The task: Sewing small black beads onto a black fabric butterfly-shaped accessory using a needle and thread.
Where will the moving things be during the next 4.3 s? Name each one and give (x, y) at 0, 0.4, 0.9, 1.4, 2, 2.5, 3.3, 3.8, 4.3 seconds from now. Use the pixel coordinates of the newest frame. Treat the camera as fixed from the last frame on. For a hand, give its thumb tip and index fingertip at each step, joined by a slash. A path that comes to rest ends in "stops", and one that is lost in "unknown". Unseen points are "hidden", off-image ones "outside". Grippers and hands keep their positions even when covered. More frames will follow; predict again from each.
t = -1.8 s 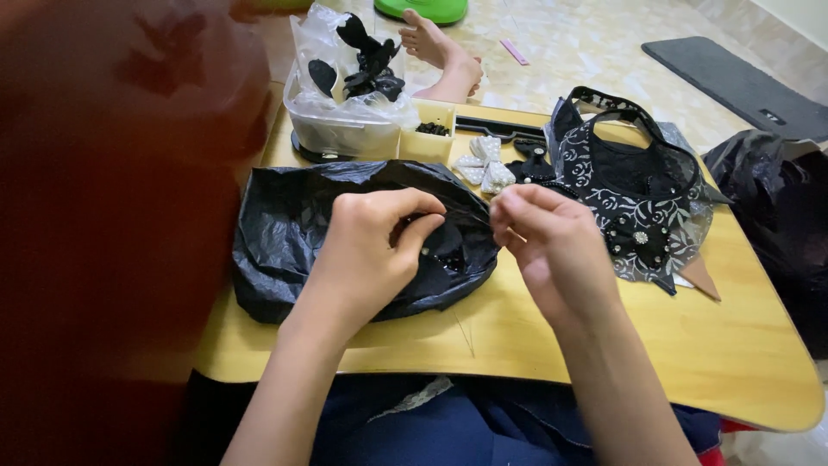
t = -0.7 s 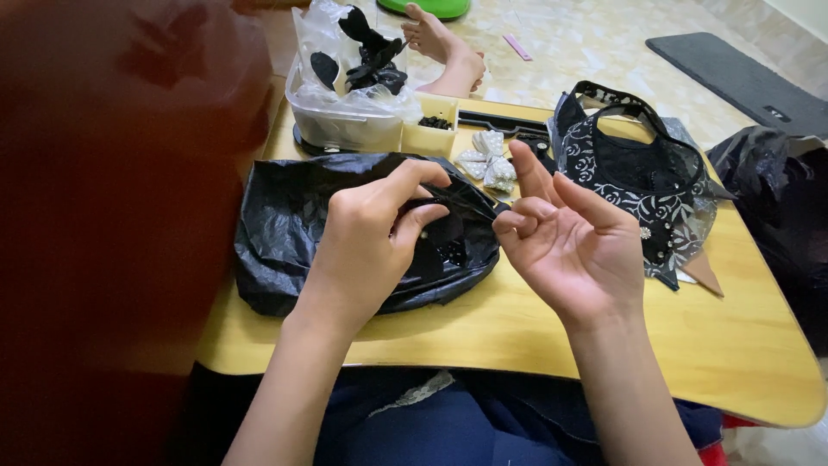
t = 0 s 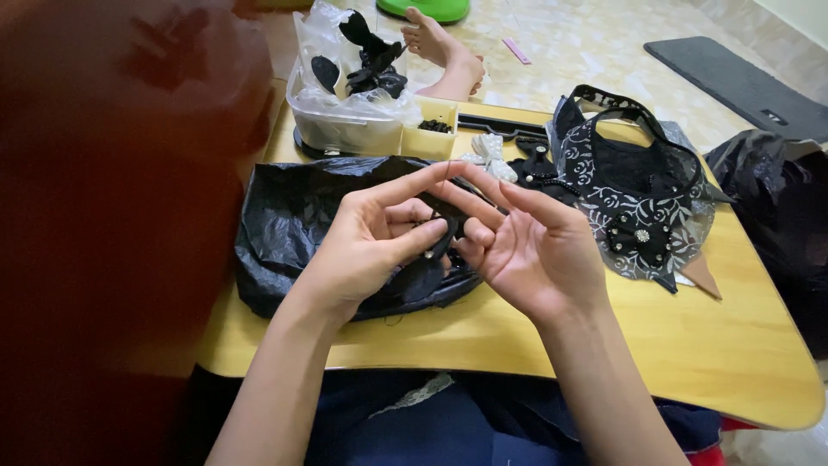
black fabric butterfly accessory: (430, 250) (427, 249) (424, 244) (403, 228) (373, 224) (367, 226) (393, 234) (395, 235) (388, 226)
sewing needle with black thread: (462, 236) (466, 233) (449, 244) (485, 216) (563, 205) (619, 195) (424, 202) (457, 202) (506, 200)
left hand: (440, 233)/(458, 169) (438, 237)/(451, 155) (437, 229)/(440, 144) (414, 202)/(407, 188) (387, 189)/(384, 180) (382, 193)/(379, 184) (407, 205)/(410, 194) (415, 203)/(413, 190) (403, 194)/(400, 159)
right hand: (511, 191)/(458, 168) (521, 190)/(465, 162) (465, 254)/(438, 214) (506, 217)/(478, 229) (577, 207)/(569, 202) (626, 198)/(625, 200) (441, 209)/(426, 212) (459, 203)/(453, 202) (513, 201)/(502, 199)

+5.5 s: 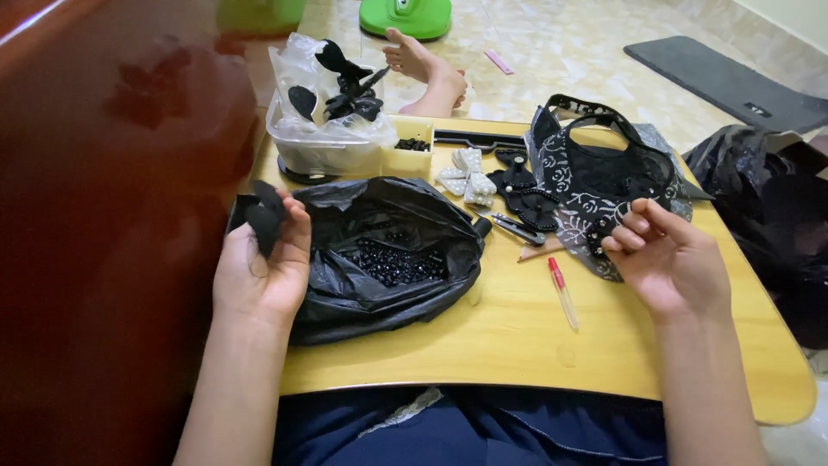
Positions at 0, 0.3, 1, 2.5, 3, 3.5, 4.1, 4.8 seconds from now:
black fabric butterfly accessory: (265, 217) (347, 225) (356, 237) (420, 216) (372, 217) (363, 217) (361, 216) (280, 223)
sewing needle with black thread: (633, 205) (494, 191) (424, 210) (448, 208) (427, 213) (439, 210) (439, 211) (622, 197)
left hand: (266, 213)/(271, 194) (351, 199)/(359, 183) (365, 203)/(365, 193) (413, 210)/(401, 179) (383, 190)/(392, 193) (379, 200)/(384, 192) (377, 195)/(382, 189) (278, 198)/(288, 192)
right hand: (656, 203)/(646, 204) (530, 199)/(506, 186) (431, 210)/(416, 221) (454, 212)/(453, 212) (435, 218)/(431, 223) (446, 211)/(442, 221) (445, 214)/(441, 222) (633, 197)/(627, 213)

